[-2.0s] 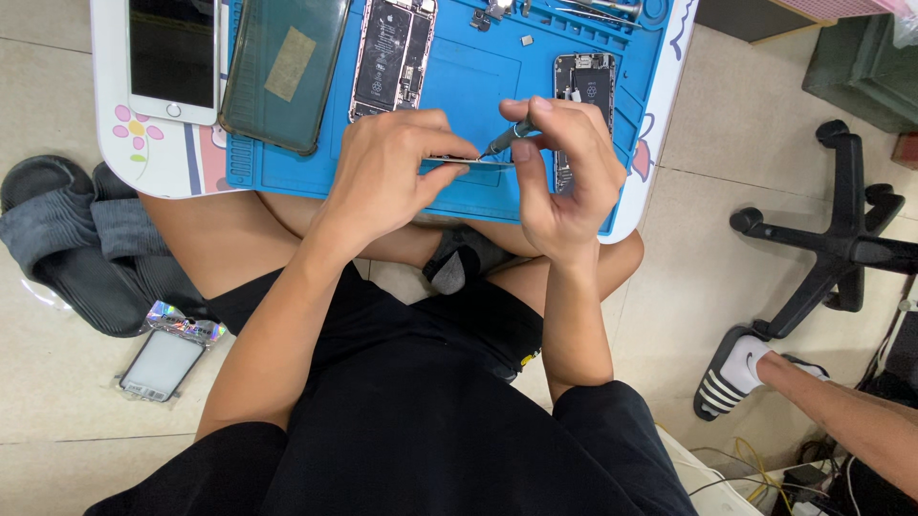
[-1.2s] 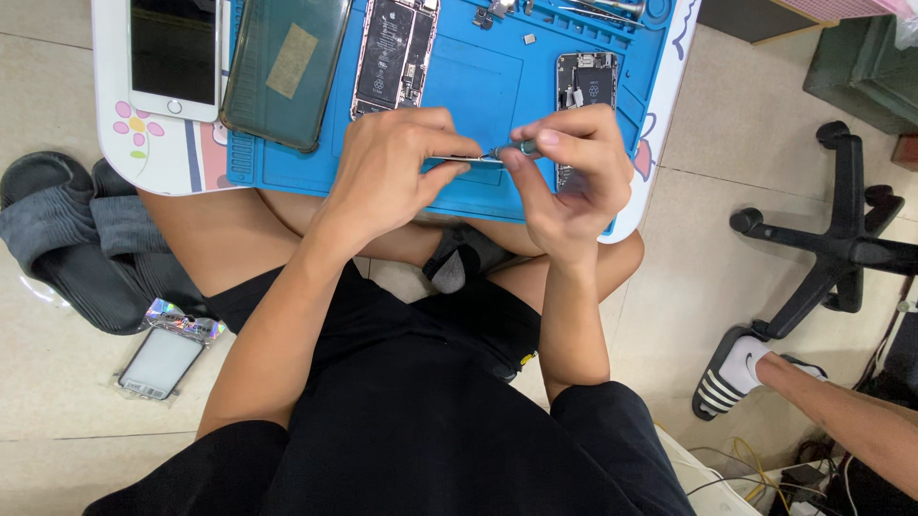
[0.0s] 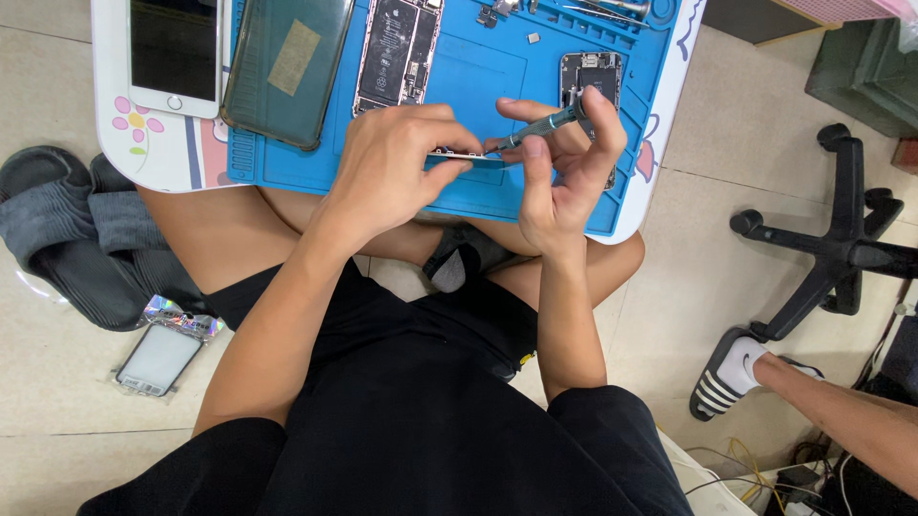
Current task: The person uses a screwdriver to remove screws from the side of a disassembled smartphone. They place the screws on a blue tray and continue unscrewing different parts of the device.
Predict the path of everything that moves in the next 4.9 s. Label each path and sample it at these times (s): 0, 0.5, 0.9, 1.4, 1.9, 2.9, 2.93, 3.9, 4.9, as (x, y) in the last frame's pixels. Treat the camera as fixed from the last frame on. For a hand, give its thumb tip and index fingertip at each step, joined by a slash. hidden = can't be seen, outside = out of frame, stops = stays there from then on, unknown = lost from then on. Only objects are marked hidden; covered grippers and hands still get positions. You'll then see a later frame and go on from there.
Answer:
teal precision screwdriver: (542, 126) (551, 126) (543, 139) (517, 151) (526, 147) (517, 134) (519, 133) (567, 112) (585, 9)
left hand: (468, 159)/(478, 155) (466, 161)/(477, 155) (468, 162)/(477, 157) (471, 164)/(470, 167) (469, 164)/(471, 166) (468, 159)/(477, 152) (468, 160)/(478, 154) (466, 159)/(477, 156) (450, 185)/(460, 203)
right hand: (536, 135)/(587, 94) (549, 133)/(607, 93) (538, 150)/(588, 117) (509, 157)/(558, 126) (514, 150)/(573, 124) (541, 136)/(554, 112) (531, 139)/(557, 111) (582, 105)/(633, 74) (589, 3)/outside

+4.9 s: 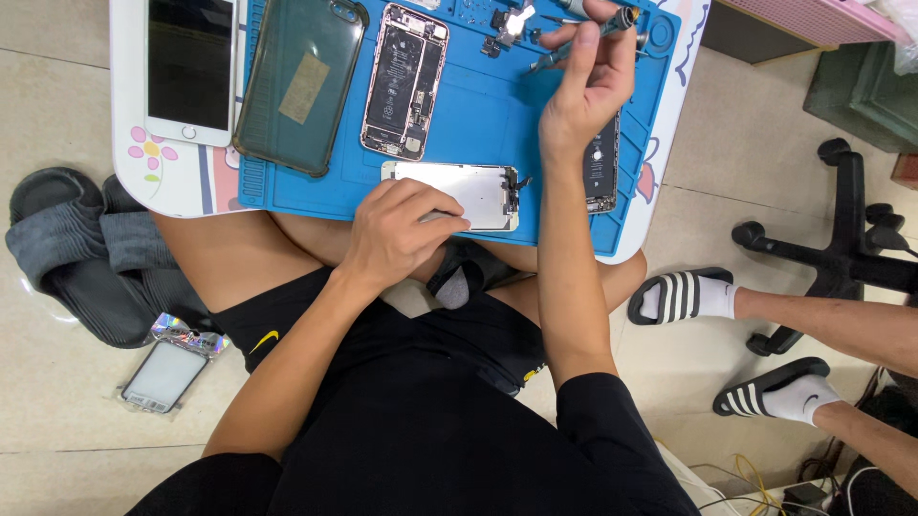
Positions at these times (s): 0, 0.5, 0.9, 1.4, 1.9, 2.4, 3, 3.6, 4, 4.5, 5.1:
teal precision screwdriver: (585, 42) (540, 56) (538, 56) (548, 32) (523, 28) (518, 29) (532, 25) (532, 30) (534, 30) (536, 32) (550, 32)
left hand: (454, 208)/(464, 224) (463, 221)/(458, 223) (458, 227)/(458, 233) (449, 207)/(446, 215) (407, 171)/(413, 178) (415, 170)/(419, 180) (419, 170)/(420, 180) (417, 171)/(422, 179) (418, 170)/(422, 180) (418, 170)/(422, 180) (446, 205)/(425, 194)
right hand: (589, 37)/(590, 8) (544, 46)/(544, 29) (541, 45)/(543, 29) (569, 29)/(563, 7) (541, 27)/(527, 18) (534, 26)/(519, 19) (556, 24)/(540, 13) (551, 24)/(534, 22) (557, 24)/(539, 21) (560, 25)/(541, 26) (577, 31)/(554, 24)

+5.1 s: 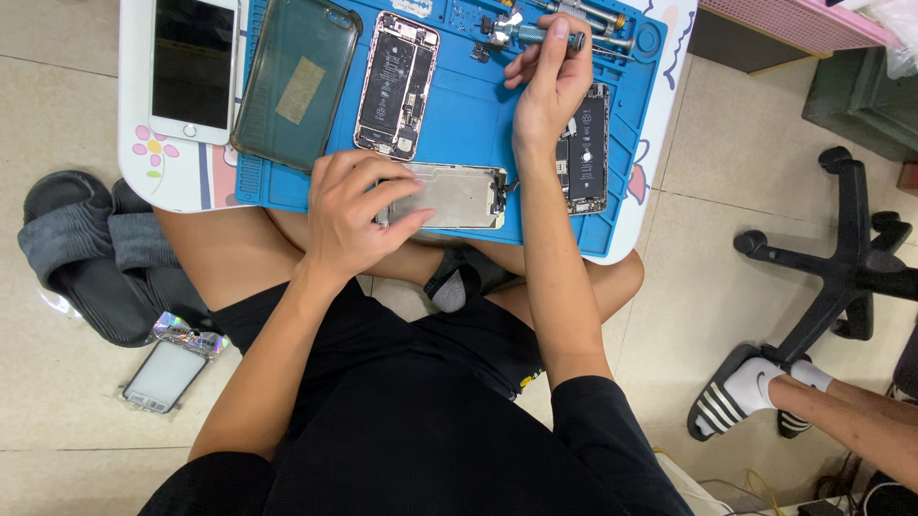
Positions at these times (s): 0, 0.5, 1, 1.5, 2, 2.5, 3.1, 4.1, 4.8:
teal precision screwdriver: (536, 36) (605, 103) (549, 231) (539, 235) (540, 232) (552, 272) (463, 319) (504, 241) (583, 248)
phone screen assembly with metal backplate: (439, 195) (441, 194) (450, 195) (450, 196) (449, 195) (475, 204) (474, 206) (483, 194) (481, 198)
left hand: (437, 202)/(417, 191) (419, 224)/(425, 192) (432, 219)/(426, 202) (422, 193)/(421, 193) (421, 192)/(421, 191) (420, 197)/(418, 189) (468, 231)/(477, 233) (450, 209)/(440, 170) (445, 202)/(442, 202)
right hand: (562, 34)/(540, 29) (654, 115)/(621, 96) (533, 214)/(524, 195) (515, 212)/(514, 200) (514, 210)/(519, 205) (530, 236)/(534, 241) (465, 274)/(446, 272) (511, 203)/(490, 203) (551, 216)/(565, 204)

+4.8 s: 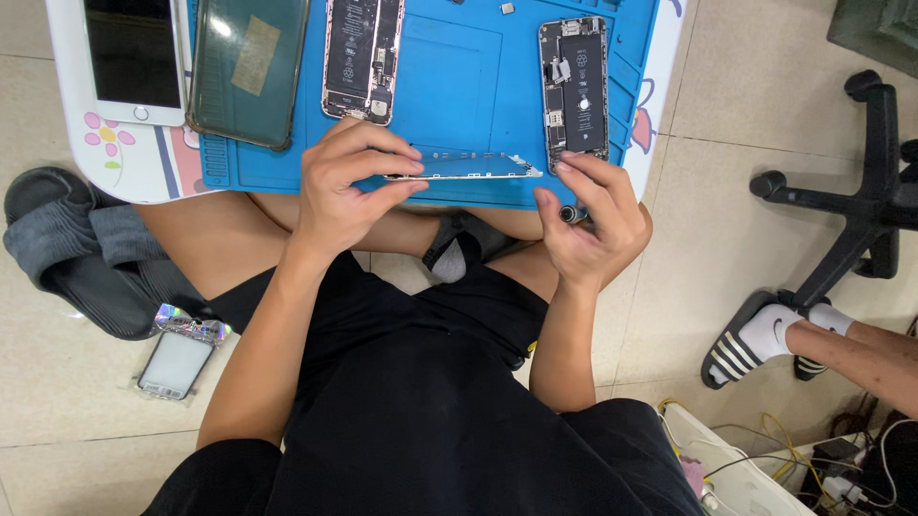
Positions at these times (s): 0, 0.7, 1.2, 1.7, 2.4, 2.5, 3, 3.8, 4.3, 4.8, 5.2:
teal precision screwdriver: (577, 214) (559, 212) (561, 209) (599, 207) (515, 139) (484, 126) (446, 124) (448, 126) (443, 129) (432, 131) (424, 130)
phone screen assembly with metal backplate: (462, 168) (461, 169) (463, 167) (461, 163) (460, 159) (451, 155) (437, 149) stops
left hand: (424, 174)/(420, 176) (421, 176)/(417, 177) (415, 177)/(402, 181) (411, 169)/(410, 171) (413, 163)/(412, 163) (412, 160)/(410, 160) stops
right hand: (540, 181)/(554, 167) (537, 171)/(537, 172) (543, 161)/(541, 168) (554, 198)/(591, 179) (521, 138)/(516, 57) (487, 124)/(496, 32) (430, 123)/(416, 70) (433, 124)/(417, 67) (429, 123)/(413, 53) (402, 133)/(467, 43) (416, 133)/(438, 92)

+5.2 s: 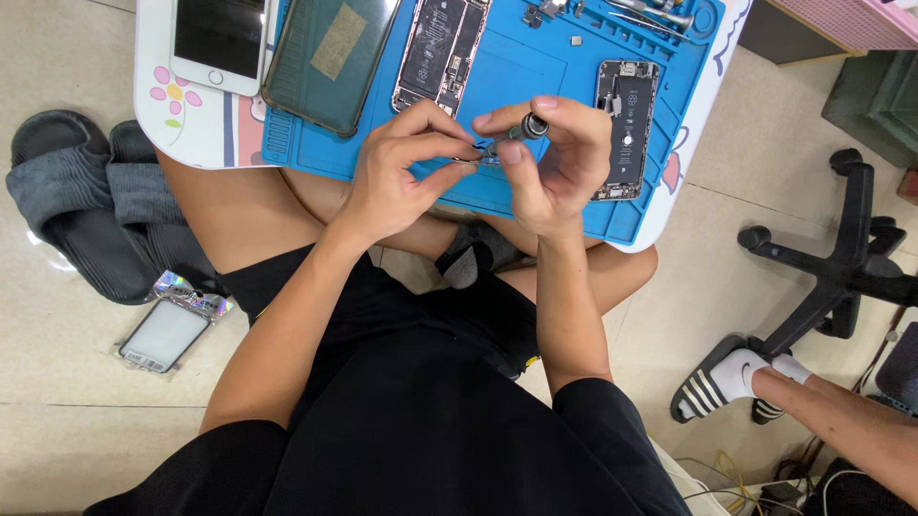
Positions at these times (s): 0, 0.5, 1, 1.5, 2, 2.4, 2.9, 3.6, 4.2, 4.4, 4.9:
teal precision screwdriver: (514, 136) (512, 137) (511, 144) (517, 155) (512, 149) (520, 152) (514, 160) (504, 165) (513, 149) stops
phone screen assembly with metal backplate: (499, 159) (503, 164) (512, 165) (513, 168) (513, 168) (512, 167) (513, 167) (509, 171) (514, 166) stops
right hand: (504, 138)/(536, 103) (518, 141)/(536, 97) (498, 156)/(559, 116) (508, 169)/(548, 156) (530, 148)/(545, 147) (492, 152)/(545, 153) (508, 166)/(540, 162) (488, 169)/(525, 164) (500, 155)/(541, 145) stops

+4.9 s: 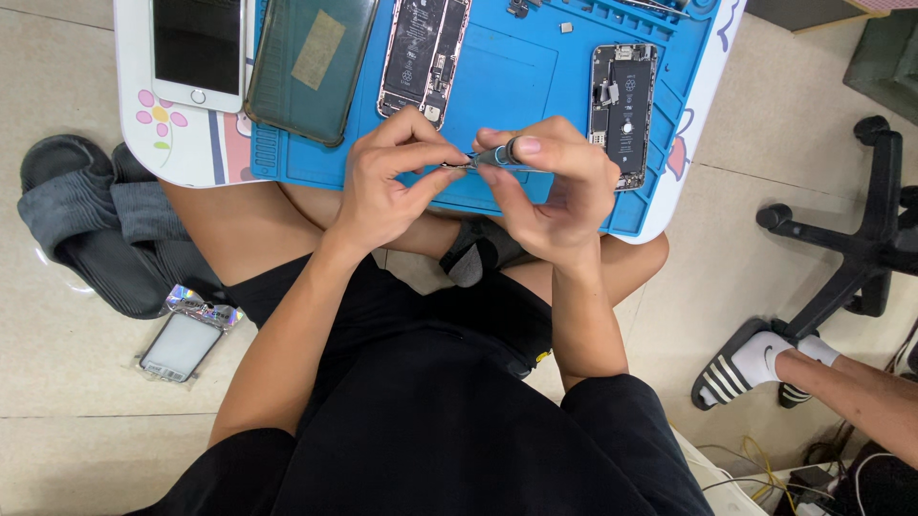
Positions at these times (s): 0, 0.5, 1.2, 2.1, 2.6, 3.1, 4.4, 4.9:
right hand: (482, 164)/(519, 149) (483, 151)/(533, 136) (475, 159)/(502, 151) (476, 155)/(524, 137) (491, 150)/(527, 124) (500, 151)/(532, 132) (493, 159)/(551, 144) (489, 160)/(538, 139)

